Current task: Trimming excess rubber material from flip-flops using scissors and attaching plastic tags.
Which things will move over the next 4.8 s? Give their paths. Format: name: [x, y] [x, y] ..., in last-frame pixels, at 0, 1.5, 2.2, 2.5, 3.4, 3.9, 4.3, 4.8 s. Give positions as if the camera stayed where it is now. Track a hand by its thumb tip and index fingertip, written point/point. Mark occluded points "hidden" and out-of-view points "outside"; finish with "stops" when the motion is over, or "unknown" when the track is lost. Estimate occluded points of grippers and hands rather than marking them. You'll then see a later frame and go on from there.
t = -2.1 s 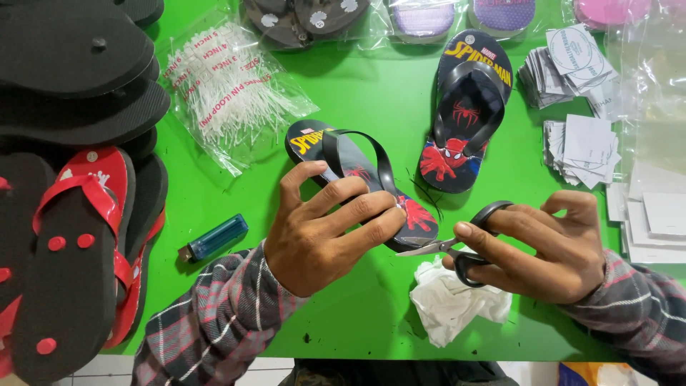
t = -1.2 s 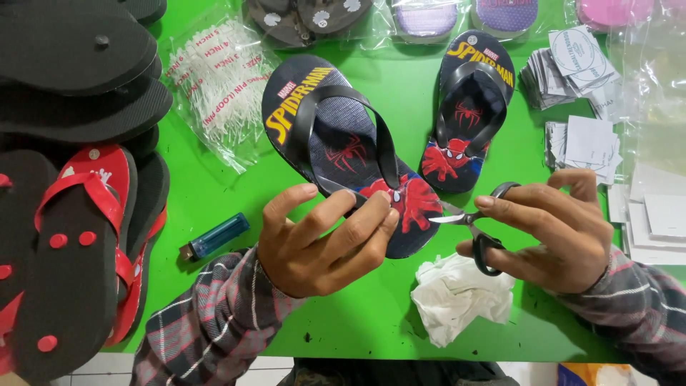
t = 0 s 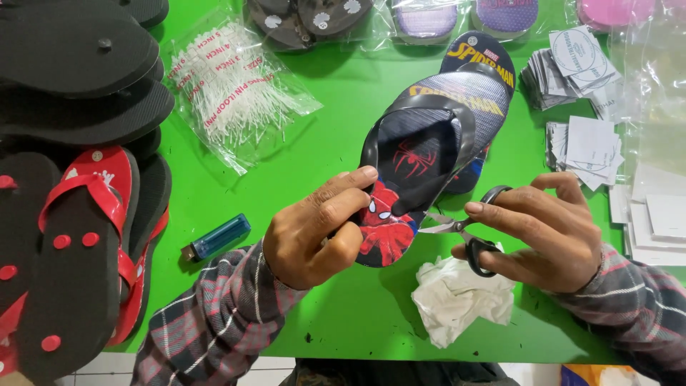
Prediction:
black Spider-Man flip-flop: [420, 161] [426, 170] [398, 131] [369, 167] [386, 206] [388, 204] [389, 207] [384, 209]
black-handled scissors: [465, 225] [481, 207] [482, 166] [464, 200] [504, 217] stops
left hand: [352, 226]/[345, 237] [384, 231]/[386, 231] [401, 265]/[372, 254] [363, 228]/[281, 176] [390, 217]/[361, 197] [391, 215]/[362, 196] [390, 209]/[360, 198] [387, 211]/[358, 201]
right hand: [466, 249]/[476, 210] [469, 251]/[472, 196] [448, 214]/[472, 166] [445, 217]/[466, 177] [520, 236]/[518, 199] [524, 227]/[513, 197] [527, 226]/[512, 202] [525, 236]/[513, 200]

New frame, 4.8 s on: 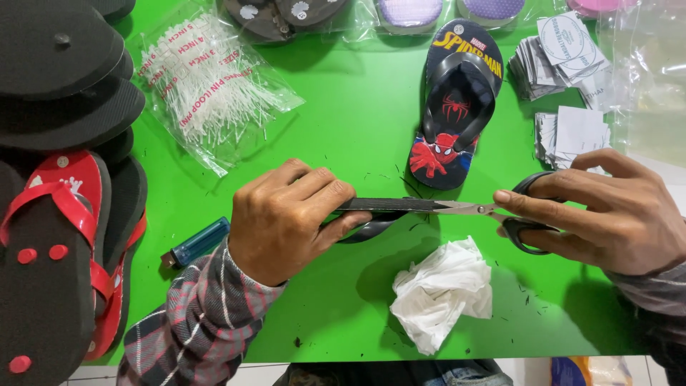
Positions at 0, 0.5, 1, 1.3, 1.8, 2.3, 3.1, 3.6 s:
black Spider-Man flip-flop: [370, 208] [368, 207] [367, 207] [371, 212] [363, 213] [348, 217] [346, 195] [357, 201]
black-handled scissors: [491, 210] [478, 212] [476, 212] [469, 216] [469, 217] [474, 217] [476, 200] [482, 190]
left hand: [373, 210]/[343, 200] [374, 211]/[342, 204] [373, 212]/[339, 204] [384, 222]/[359, 195] [344, 178]/[320, 184] [319, 229]/[326, 205] [290, 218]/[304, 222] [301, 238]/[312, 234]
right hand: [515, 230]/[502, 194] [507, 228]/[486, 195] [505, 227]/[485, 195] [494, 239]/[479, 201] [490, 237]/[476, 203] [496, 247]/[484, 202] [474, 233]/[481, 187] [478, 234]/[485, 178]

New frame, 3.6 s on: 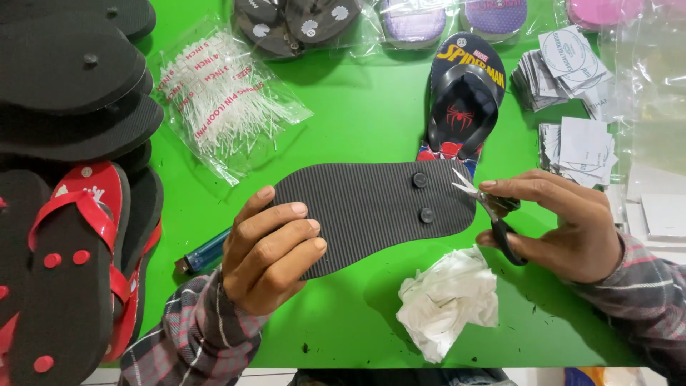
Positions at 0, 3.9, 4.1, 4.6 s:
black Spider-Man flip-flop: [362, 211] [351, 137] [358, 147] [335, 123]
black Spider-Man flip-flop: [462, 110] [462, 110] [462, 110] [442, 123]
black-handled scissors: [486, 200] [528, 217] stops
crumpled white tissue: [448, 299] [455, 322] [503, 282] [597, 102]
left hand: [308, 247]/[319, 243] [374, 65]/[359, 36] [373, 61]/[359, 51] [413, 99]/[407, 99]
right hand: [482, 243]/[488, 189] [472, 324]/[457, 324] [528, 285]/[496, 272] [630, 88]/[601, 75]

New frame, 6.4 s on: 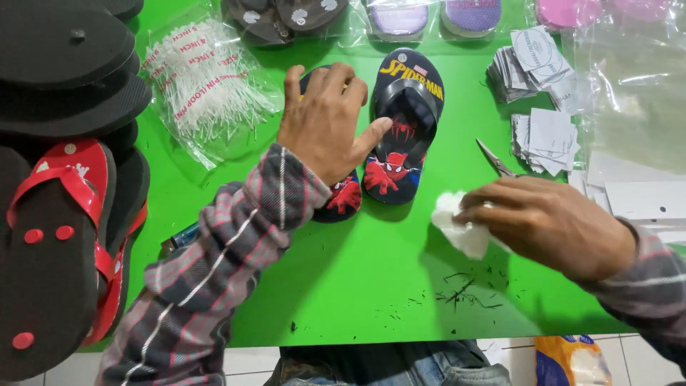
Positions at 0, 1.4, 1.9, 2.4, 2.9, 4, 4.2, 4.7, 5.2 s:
black Spider-Man flip-flop: [334, 177] [329, 128] stops
crumpled white tissue: [461, 223] [459, 254] stops
clear bag of white loop pins: [209, 88] [209, 88] [207, 79] [201, 66] [194, 71] [204, 114] stops
thin white plastic loop pin: hidden hidden hidden hidden hidden [225, 169] [192, 165] [336, 134] [409, 192]
left hand: [391, 121]/[360, 100] [356, 210]/[328, 145] [257, 152]/[250, 129] [270, 110]/[236, 108] [234, 123]/[235, 133] [190, 189]/[195, 204] [154, 184]/[174, 197] [276, 139]/[287, 158] [405, 200]/[422, 174]
right hand: [489, 235]/[460, 221] [418, 121]/[414, 96] [424, 148]/[417, 119] [407, 177]/[397, 162] [408, 176]/[400, 162] [261, 154]/[225, 134] [276, 165]/[218, 122] [393, 187]/[381, 153] [426, 213]/[411, 201]

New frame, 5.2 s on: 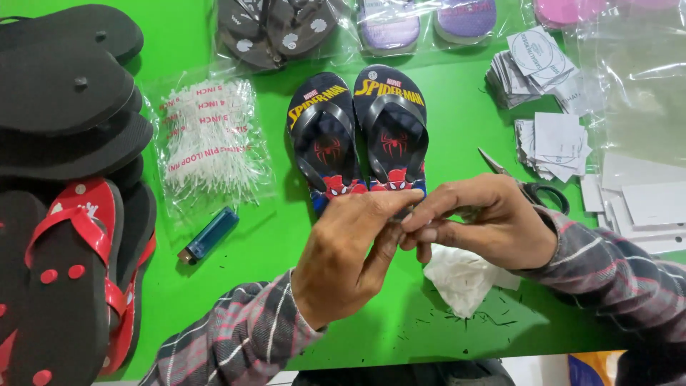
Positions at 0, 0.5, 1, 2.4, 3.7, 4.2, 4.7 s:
black-handled scissors: [520, 187] [520, 187] [513, 196] [415, 235] [409, 245] [413, 253] [411, 260]
thin white plastic loop pin: [405, 218] [340, 223] [330, 199] [373, 224] [374, 250] [375, 262] [377, 269]
left hand: [400, 228]/[416, 199] [362, 224]/[354, 200] [343, 219]/[330, 189] [363, 223]/[364, 220] [368, 242]/[372, 237] [365, 248]/[374, 251] [373, 253]/[381, 259]
right hand: [425, 238]/[408, 226] [520, 194]/[507, 170] [541, 226]/[530, 176] [452, 259]/[442, 227] [458, 265]/[442, 234] [459, 266]/[446, 237] [454, 271]/[440, 244]

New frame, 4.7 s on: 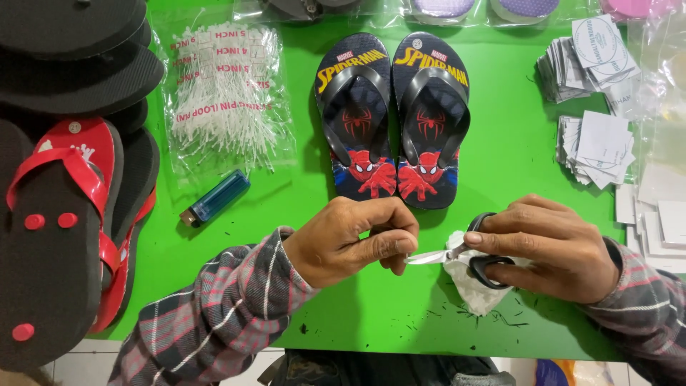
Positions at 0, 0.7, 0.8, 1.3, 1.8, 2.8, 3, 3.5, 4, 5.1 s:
black-handled scissors: [457, 253] [455, 246] [454, 244] [453, 241] [451, 234] [464, 231] [464, 233] [465, 237] stops
thin white plastic loop pin: [408, 257] [407, 245] [406, 243] [391, 213] [392, 209] [395, 196] [408, 199] [417, 204] [419, 204] [455, 208]
left hand: [409, 240]/[411, 247] [415, 227]/[409, 233] [413, 226]/[411, 230] [408, 220]/[415, 201] [402, 215]/[416, 197] [408, 227]/[407, 227] [410, 230]/[412, 231] [410, 233]/[419, 234] [409, 232]/[418, 233] [414, 235]/[415, 240]
right hand: [478, 267]/[471, 238] [477, 259]/[472, 234] [476, 259]/[472, 232] [474, 260]/[470, 231] [476, 251]/[470, 227] [485, 245]/[485, 222] [485, 246]/[487, 224] [485, 253]/[484, 228] [487, 257]/[479, 231] [487, 261]/[483, 232]

